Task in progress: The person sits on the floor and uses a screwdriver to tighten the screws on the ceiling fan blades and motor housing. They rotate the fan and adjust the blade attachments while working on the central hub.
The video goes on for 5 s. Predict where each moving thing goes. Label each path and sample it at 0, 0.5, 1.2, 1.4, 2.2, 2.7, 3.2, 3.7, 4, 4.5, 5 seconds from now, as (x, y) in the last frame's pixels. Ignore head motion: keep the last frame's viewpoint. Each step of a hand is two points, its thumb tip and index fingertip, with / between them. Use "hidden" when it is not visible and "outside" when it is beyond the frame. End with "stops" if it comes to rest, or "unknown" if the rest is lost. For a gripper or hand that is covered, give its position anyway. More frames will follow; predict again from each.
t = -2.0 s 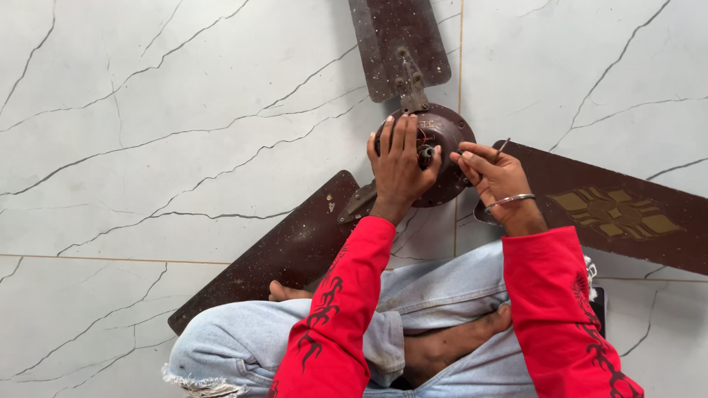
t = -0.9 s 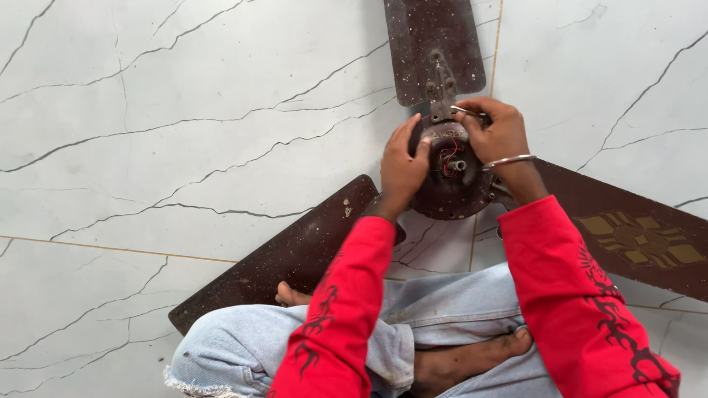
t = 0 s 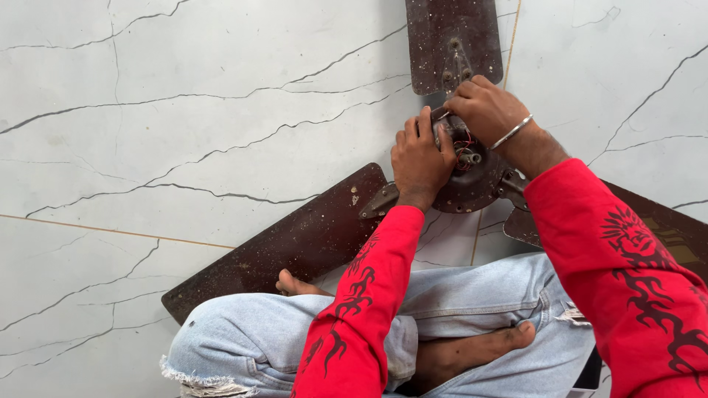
small screwdriver: (447, 113) (451, 116) (517, 104) (516, 144) (512, 127) (497, 102) (473, 98) (472, 97) (498, 113) (489, 133) (485, 130)
left hand: (442, 130)/(425, 109) (443, 131)/(426, 110) (441, 133)/(423, 108) (442, 131)/(428, 102) (459, 132)/(424, 114) (462, 133)/(426, 113) (462, 130)/(426, 112) (462, 130)/(425, 112) (429, 111)/(414, 107) (412, 124)/(417, 102) (431, 124)/(435, 113)
right hand: (461, 110)/(451, 106) (455, 110)/(451, 107) (504, 103)/(501, 93) (520, 145)/(513, 125) (516, 134)/(507, 123) (495, 103)/(503, 92) (473, 99)/(479, 87) (473, 99)/(479, 85) (492, 116)/(498, 98) (485, 136)/(487, 119) (480, 136)/(480, 119)

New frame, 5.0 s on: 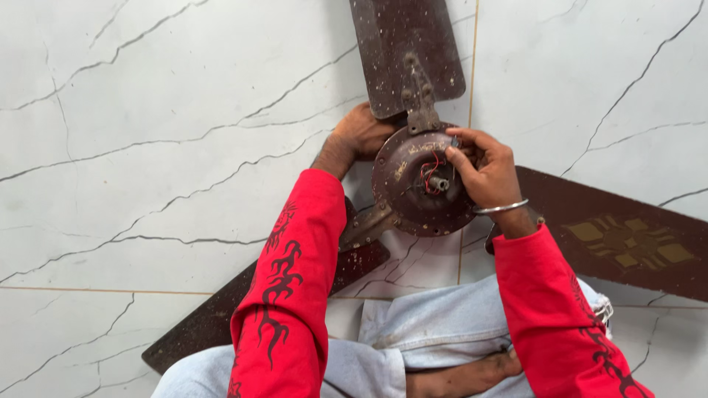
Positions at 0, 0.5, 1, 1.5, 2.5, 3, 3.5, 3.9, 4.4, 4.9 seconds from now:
brown three-blade ceiling fan: (429, 178) (429, 178) (429, 178) (429, 178) (427, 181) (409, 185) (417, 178) (432, 164) (433, 166) (421, 170)
small screwdriver: (454, 146) (503, 123) (462, 106) hidden hidden hidden hidden hidden hidden hidden
left hand: (403, 139)/(407, 126) (409, 129)/(411, 115) (404, 139)/(411, 126) (388, 142)/(395, 111) (433, 234)/(427, 165) (416, 242)/(411, 173) (423, 236)/(420, 166) (382, 211)/(368, 157) (377, 207)/(369, 162) (364, 217)/(357, 168)
right hand: (449, 153)/(448, 135) (506, 129)/(490, 113) (454, 148)/(444, 119) (453, 123)/(446, 115) (457, 222)/(484, 177) (460, 220)/(468, 176) (467, 214)/(472, 176) (488, 203)/(493, 166) (489, 203)/(492, 168) (474, 209)/(477, 176)

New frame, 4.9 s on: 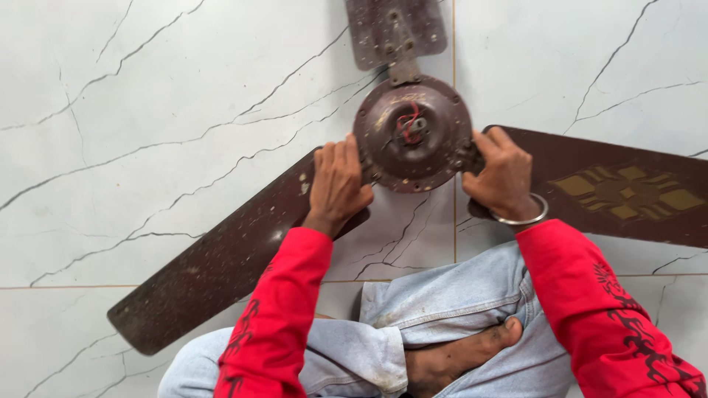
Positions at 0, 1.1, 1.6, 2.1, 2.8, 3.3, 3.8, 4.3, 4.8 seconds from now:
brown three-blade ceiling fan: (413, 133) (374, 164) (376, 162) (428, 149) (460, 139) (444, 134) (440, 142) (446, 138) (445, 136)
small screwdriver: hidden hidden hidden (522, 124) (478, 111) hidden hidden hidden hidden
small dark screw: hidden (404, 109) (442, 112) (487, 116) (449, 98) (450, 76) (433, 85) (425, 84) (424, 85)
left hand: (361, 185)/(349, 135) (331, 209)/(316, 166) (331, 206)/(316, 163) (379, 193)/(368, 149) (419, 182)/(409, 114) (392, 181)/(388, 113) (427, 131)/(415, 94) (429, 126)/(418, 93) (429, 123)/(418, 90)
right hand: (468, 167)/(469, 133) (438, 149)/(433, 136) (410, 117)/(414, 110) (488, 120)/(490, 111) (452, 102)/(455, 96) (453, 78)/(456, 70) (439, 88)/(438, 80) (432, 82)/(431, 77) (429, 78)/(431, 76)

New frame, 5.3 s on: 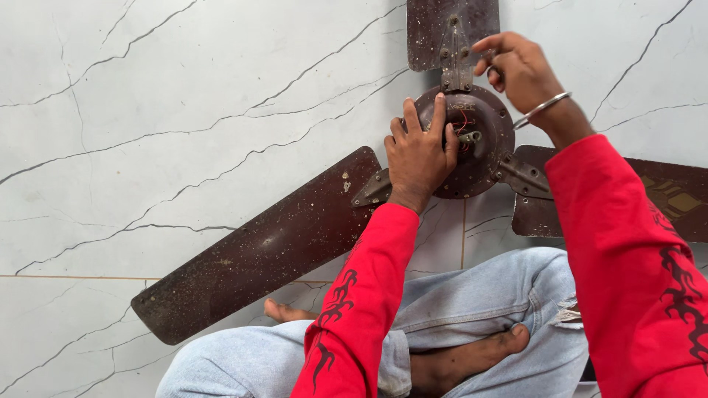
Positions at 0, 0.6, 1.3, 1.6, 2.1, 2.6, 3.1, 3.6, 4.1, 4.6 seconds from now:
left hand: (448, 128)/(439, 97) (449, 129)/(447, 95) (451, 128)/(447, 94) (451, 128)/(448, 96) (451, 126)/(449, 94) (451, 126)/(449, 94) stops
right hand: (498, 56)/(474, 47) (467, 55)/(473, 38) (461, 57)/(463, 41) (460, 62)/(462, 46) (458, 62)/(458, 46) (462, 66)/(459, 51) (463, 65)/(460, 51) (464, 69)/(459, 56) (462, 69)/(458, 57) (462, 75)/(458, 65)

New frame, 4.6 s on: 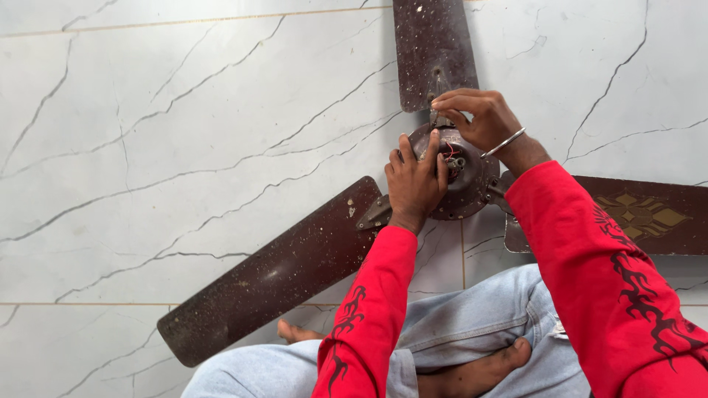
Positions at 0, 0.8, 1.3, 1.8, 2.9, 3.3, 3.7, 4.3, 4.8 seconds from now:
left hand: (439, 159)/(435, 131) (441, 157)/(435, 126) (442, 158)/(427, 122) (441, 157)/(427, 123) (440, 156)/(420, 121) stops
right hand: (438, 114)/(433, 106) (441, 113)/(435, 102) (436, 113)/(441, 103) (434, 106)/(447, 104) (438, 111)/(441, 103) (444, 111)/(445, 100) (437, 114)/(443, 108) (434, 110)/(436, 102) (435, 115)/(442, 106)

